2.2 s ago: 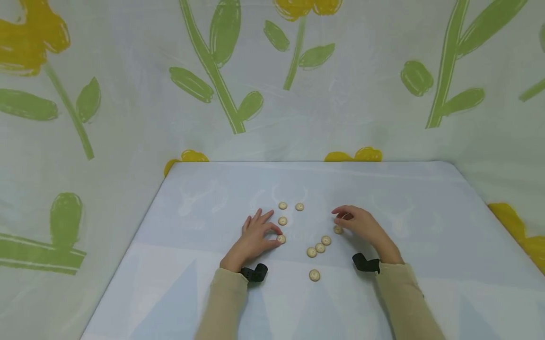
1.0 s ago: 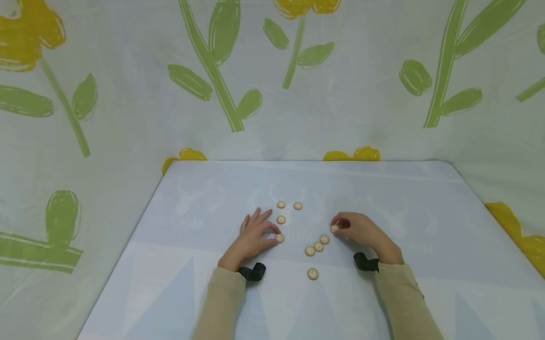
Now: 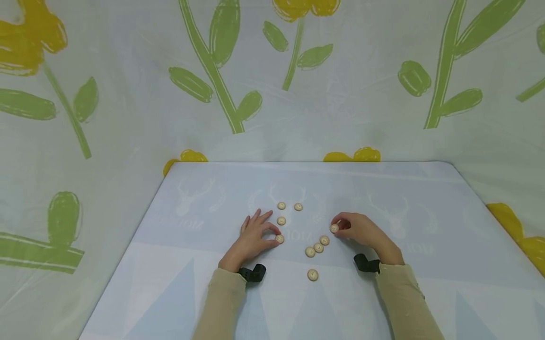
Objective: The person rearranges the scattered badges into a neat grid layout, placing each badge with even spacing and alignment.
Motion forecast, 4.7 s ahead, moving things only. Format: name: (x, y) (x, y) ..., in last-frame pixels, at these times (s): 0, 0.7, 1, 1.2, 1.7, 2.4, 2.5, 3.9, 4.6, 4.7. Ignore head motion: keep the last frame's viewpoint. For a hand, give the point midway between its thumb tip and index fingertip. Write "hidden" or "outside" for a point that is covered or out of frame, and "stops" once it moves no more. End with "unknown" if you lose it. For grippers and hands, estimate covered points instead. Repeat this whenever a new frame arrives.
round cream badge: (335, 228) (326, 225) (324, 224) (317, 224) (310, 222) (303, 221) stops
right hand: (333, 231) (326, 227) (321, 226) (315, 227) (308, 225) (302, 223) stops

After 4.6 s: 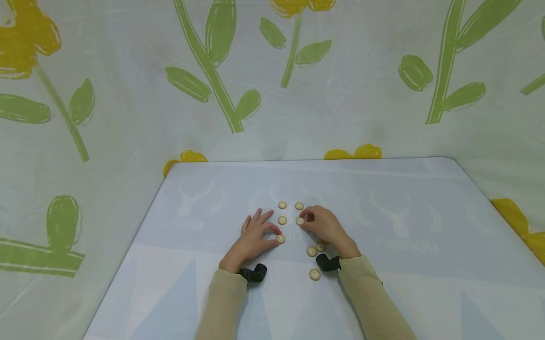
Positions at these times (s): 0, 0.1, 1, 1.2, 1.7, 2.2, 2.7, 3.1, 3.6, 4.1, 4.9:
right hand: (299, 223) (299, 223) (299, 223) (299, 223) (303, 216) (311, 220) (318, 231) (321, 236) (324, 241) stops

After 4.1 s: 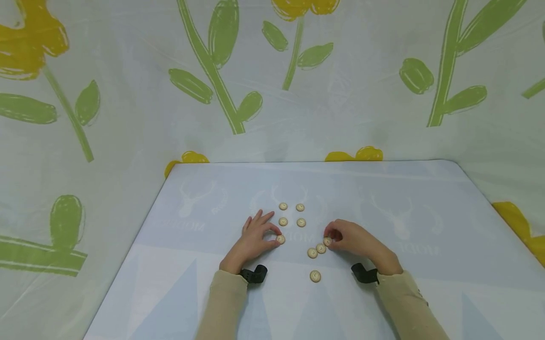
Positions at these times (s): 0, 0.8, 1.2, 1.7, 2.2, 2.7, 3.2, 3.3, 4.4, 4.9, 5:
round cream badge: (327, 241) (328, 241) (328, 239) (325, 235) (319, 234) (314, 235) (308, 236) (306, 236) (302, 239) stops
right hand: (327, 244) (327, 245) (327, 243) (324, 237) (317, 236) (313, 238) (307, 238) (305, 238) (301, 242) stops

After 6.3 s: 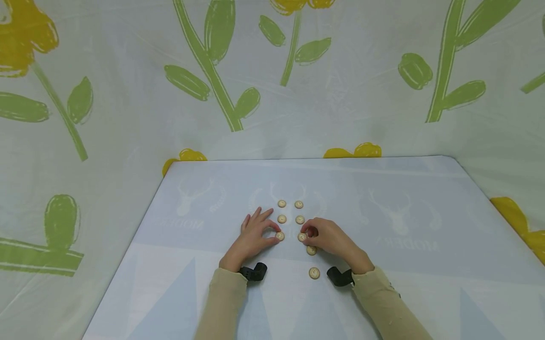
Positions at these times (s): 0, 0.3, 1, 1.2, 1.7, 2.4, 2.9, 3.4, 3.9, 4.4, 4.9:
round cream badge: (320, 246) (320, 246) (320, 246) (320, 246) (320, 246) (320, 245) (322, 244) (320, 244) (320, 237) (323, 226) (320, 220)

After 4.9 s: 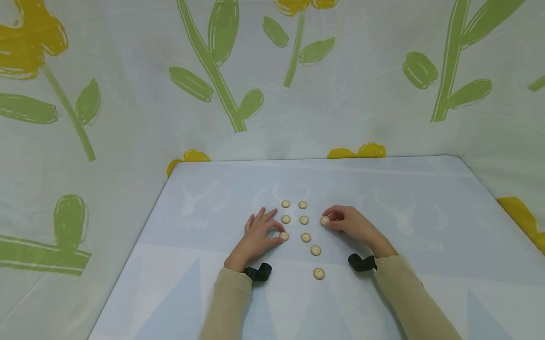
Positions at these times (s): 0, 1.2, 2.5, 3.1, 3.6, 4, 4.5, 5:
round cream badge: (324, 220) (319, 207) stops
right hand: (324, 222) (318, 208) (319, 207) (320, 207) (320, 207) (320, 205) (323, 209) (323, 222)

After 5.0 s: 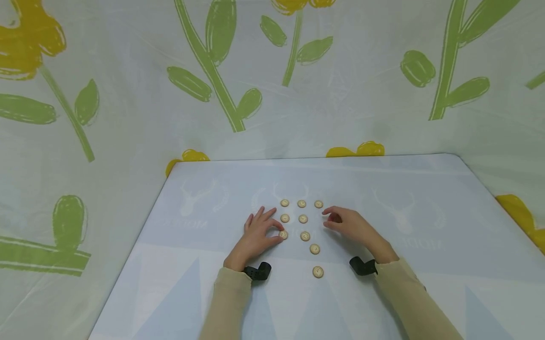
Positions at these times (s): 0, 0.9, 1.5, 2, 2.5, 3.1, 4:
right hand: (322, 221) (320, 231) (315, 244) (315, 250) stops

